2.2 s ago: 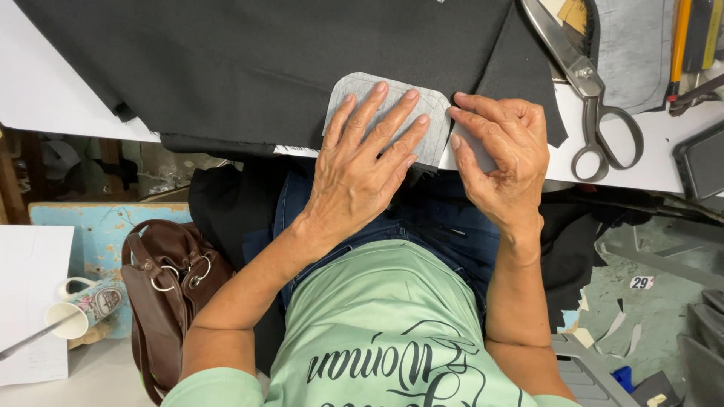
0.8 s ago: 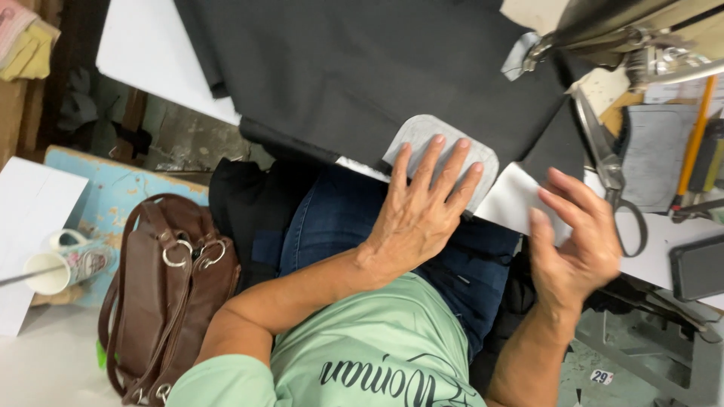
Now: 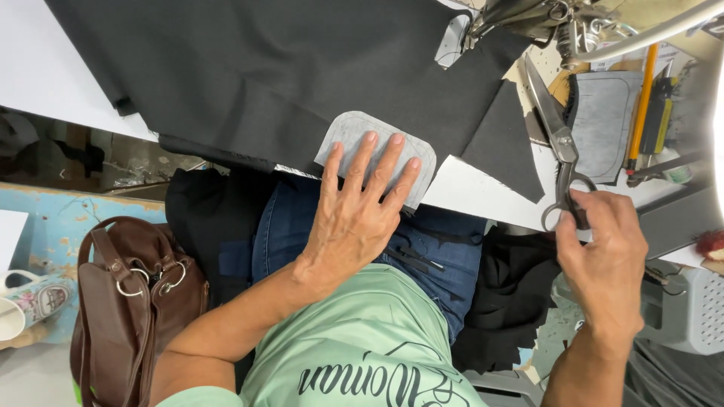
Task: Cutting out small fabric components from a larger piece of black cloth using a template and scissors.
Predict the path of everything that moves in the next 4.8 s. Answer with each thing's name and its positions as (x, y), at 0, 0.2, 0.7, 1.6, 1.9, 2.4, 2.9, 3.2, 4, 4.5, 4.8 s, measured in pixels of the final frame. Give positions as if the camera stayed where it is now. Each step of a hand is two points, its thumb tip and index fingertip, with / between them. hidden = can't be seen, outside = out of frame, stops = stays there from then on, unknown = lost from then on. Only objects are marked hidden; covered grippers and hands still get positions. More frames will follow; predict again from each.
large metal tailor's scissors: (565, 147) (572, 157) (536, 227) (530, 202) (527, 200) (512, 192) (496, 182) (490, 181) (483, 176) (473, 164) (474, 162)
grey rounded template: (377, 157) (376, 158) (374, 156) (372, 155) (371, 158) (370, 159) (367, 160) stops
left hand: (386, 189)/(419, 158) (388, 190)/(419, 159) (387, 189)/(418, 158) (390, 187)/(414, 158) (391, 188)/(412, 159) (387, 187)/(411, 160) (390, 188)/(406, 160) (388, 188)/(404, 160) stops
right hand: (572, 216)/(574, 190) (583, 217)/(584, 201) (611, 273)/(578, 258) (583, 243)/(577, 218) (585, 243)/(572, 219) (560, 234)/(554, 210) (546, 227)/(536, 198) (542, 217)/(531, 195) (537, 206)/(524, 188) (533, 197)/(520, 176) (538, 195)/(523, 175)

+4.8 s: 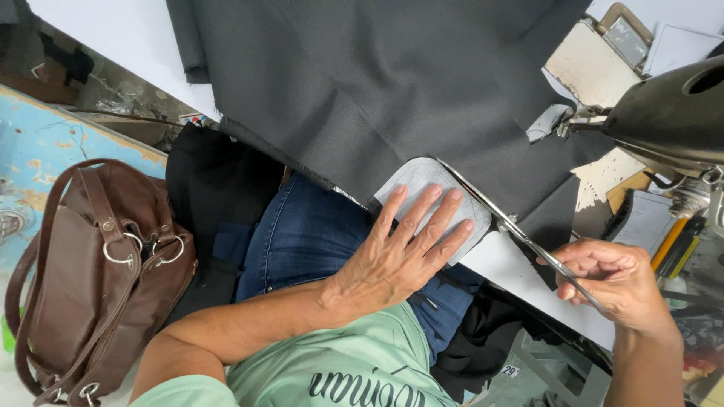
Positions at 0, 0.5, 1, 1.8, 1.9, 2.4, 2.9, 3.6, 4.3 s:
large metal tailor's scissors: (516, 230) (513, 224) (514, 222) (521, 245) (524, 260) (529, 297) (509, 275) (482, 289) (481, 285)
large black cloth: (373, 77) (373, 77) (373, 77) (373, 77) (373, 77) (367, 60) (346, 57) (329, 58) (350, 36)
grey rounded template: (433, 208) (432, 210) (431, 210) (432, 212) (484, 172) stops
left hand: (438, 240)/(472, 223) (448, 244)/(471, 223) (443, 245)/(471, 223) (414, 214)/(439, 214) (407, 199)/(436, 212) (423, 212)/(476, 209) (494, 174)/(522, 135) (492, 181)/(478, 172) (398, 190)/(420, 176)
right hand: (568, 283)/(556, 257) (567, 281)/(556, 251) (573, 271)/(557, 247) (567, 303)/(552, 277) (563, 329)/(558, 301) (536, 373)/(537, 337) (512, 351)/(511, 325) (501, 356)/(487, 339) (496, 351)/(491, 338)

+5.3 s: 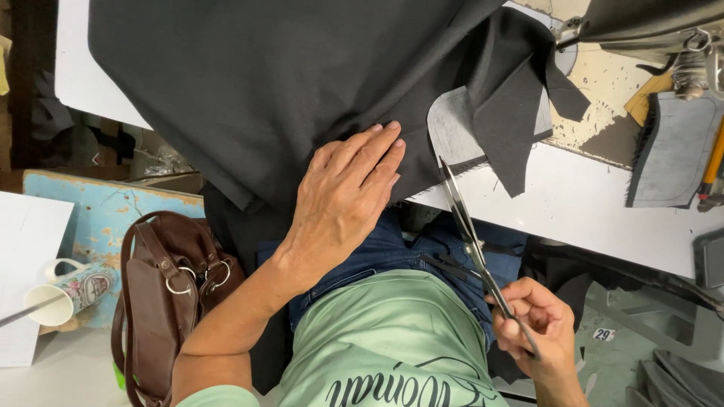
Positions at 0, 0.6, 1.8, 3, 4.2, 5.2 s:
large metal tailor's scissors: (475, 249) (470, 246) (457, 214) (517, 233) (497, 176) (495, 173)
large black cloth: (288, 62) (285, 64) (294, 44) (284, 51) (286, 45) (273, 48)
grey rounded template: (469, 125) (469, 125) (469, 125) (469, 125) (375, 178) (372, 180)
left hand: (388, 166)/(400, 145) (389, 165)/(400, 145) (393, 163)/(400, 140) (445, 127)/(400, 105) (369, 171)/(366, 106) (369, 174)/(369, 94)
right hand: (505, 322)/(493, 301) (493, 315)/(488, 297) (476, 285)/(472, 269) (538, 318)/(530, 284) (567, 213)/(549, 200) (574, 201)/(549, 189)

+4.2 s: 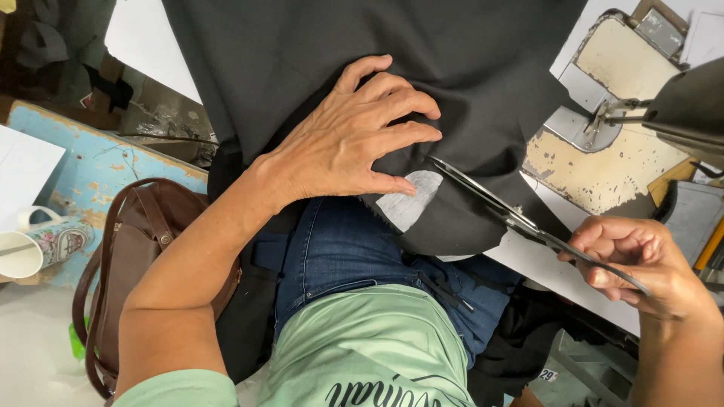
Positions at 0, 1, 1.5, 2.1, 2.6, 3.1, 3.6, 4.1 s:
large metal tailor's scissors: (525, 225) (521, 221) (516, 219) (512, 217) (585, 274) (698, 254) outside outside
large black cloth: (368, 57) (355, 56) (351, 56) (360, 53) outside outside outside outside
grey rounded template: (416, 203) (414, 205) (414, 204) (414, 205) (457, 203) (457, 203) (537, 166) (520, 203)
left hand: (414, 196)/(433, 135) (413, 199)/(441, 126) (412, 197)/(441, 123) (414, 197)/(444, 121) (444, 180)/(485, 103) (499, 145)/(522, 68) (507, 143)/(512, 76) (446, 2)/outside
right hand: (585, 275)/(566, 257) (593, 264)/(566, 246) (574, 262)/(560, 244) (565, 262)/(554, 237) (576, 328)/(587, 319) (652, 304)/(665, 285) (446, 222)/(503, 194) (477, 248)/(488, 224)

